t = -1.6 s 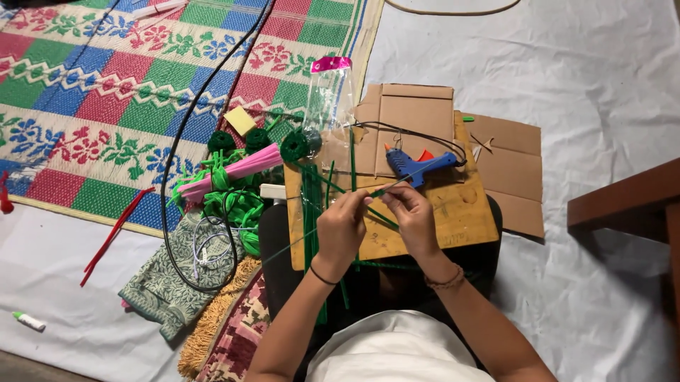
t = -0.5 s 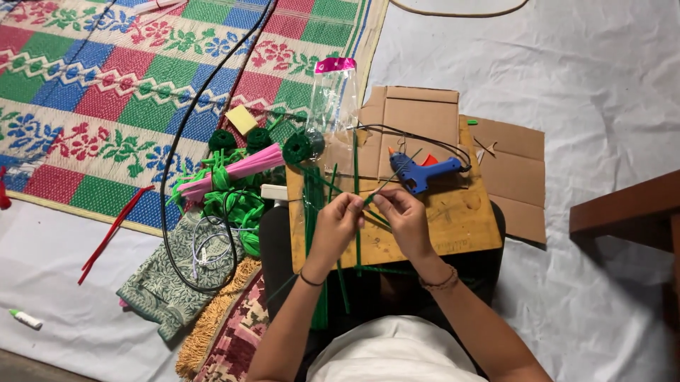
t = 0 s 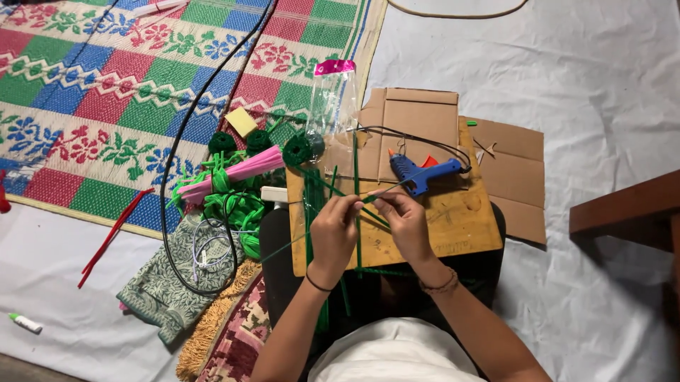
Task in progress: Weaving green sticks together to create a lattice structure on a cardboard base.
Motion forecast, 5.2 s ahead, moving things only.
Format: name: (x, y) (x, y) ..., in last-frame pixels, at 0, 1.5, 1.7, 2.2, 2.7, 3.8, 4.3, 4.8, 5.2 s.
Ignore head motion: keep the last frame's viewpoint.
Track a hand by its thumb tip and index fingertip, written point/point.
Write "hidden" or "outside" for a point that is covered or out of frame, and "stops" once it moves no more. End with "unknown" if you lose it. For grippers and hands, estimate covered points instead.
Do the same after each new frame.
coiled dark green pipe cleaner: (368, 198) (359, 199) (358, 201) (359, 204) stops
thin green wire stick: (343, 213) (338, 213) (339, 217) (337, 228) (337, 216) (335, 228) (338, 214) stops
left hand: (360, 202)/(361, 201) (356, 201)/(353, 201) (351, 201)/(353, 206) (360, 210)/(356, 208) (347, 208)/(352, 210) (354, 211)/(353, 212) (351, 207)/(352, 207) (359, 210)/(351, 208) (353, 209)/(352, 211)
right hand: (371, 198)/(369, 199) (361, 202)/(359, 200) (361, 201)/(359, 201) (364, 203)/(359, 201) (358, 206)/(354, 200) (360, 204)/(357, 203) (358, 207)/(353, 203) (364, 204)/(361, 204) (364, 205)/(356, 204)

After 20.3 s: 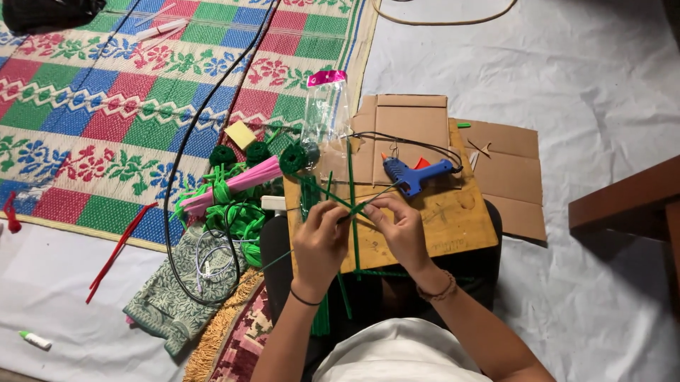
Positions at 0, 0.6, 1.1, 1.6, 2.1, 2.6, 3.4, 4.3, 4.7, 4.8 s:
coiled dark green pipe cleaner: (358, 208) (361, 206) (362, 207) (366, 206) (373, 222) (376, 218) (379, 224) (393, 184) (395, 192) (398, 192)
thin green wire stick: (337, 222) (336, 217) (338, 221) (340, 220) (356, 233) (361, 232) (370, 237) (368, 213) stops
left hand: (352, 212)/(349, 213) (351, 208)/(347, 215) (361, 213)/(352, 214) (354, 212)/(354, 215) (354, 221)/(360, 233) (363, 233)/(370, 224) (364, 231)/(366, 247) (364, 222)/(369, 231) (361, 222)/(360, 246) (363, 223)/(360, 250)
right hand: (366, 208)/(365, 212) (368, 208)/(368, 211) (371, 206)/(371, 210) (379, 202)/(375, 202) (383, 212)/(382, 213) (392, 204)/(390, 205) (389, 208)/(386, 208) (376, 205)/(376, 195) (368, 217)/(369, 210) (371, 214)/(373, 210)

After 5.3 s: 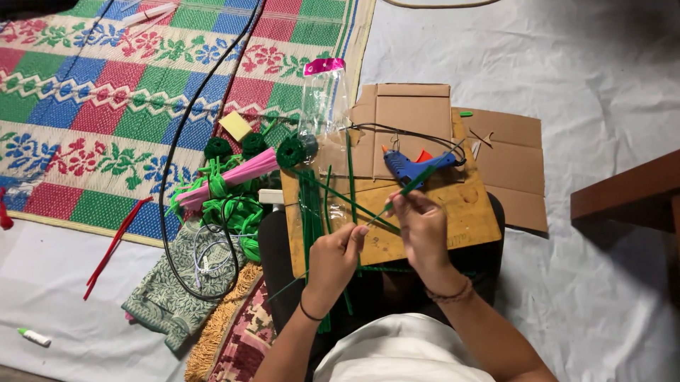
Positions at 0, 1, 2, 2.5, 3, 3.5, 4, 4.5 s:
coiled dark green pipe cleaner: (412, 186) (489, 153) (399, 206) (382, 208) (388, 209) (414, 203) (424, 205) (391, 202)
thin green wire stick: (367, 224) (364, 243) (357, 207) (355, 204) (363, 206) (364, 208) (353, 223) (300, 204)
left hand: (365, 224)/(356, 255) (364, 239)/(356, 264) (367, 220)/(364, 220) (356, 219)/(359, 232) (364, 227)/(363, 233) (355, 244)/(354, 251) (344, 258)/(342, 264) (315, 219)/(317, 215)
right hand: (398, 196)/(397, 196) (482, 155)/(477, 155) (378, 212)/(385, 207) (407, 193)/(399, 190) (411, 188)/(409, 187) (479, 154)/(477, 159) (506, 152)/(505, 153) (469, 181)/(468, 183)

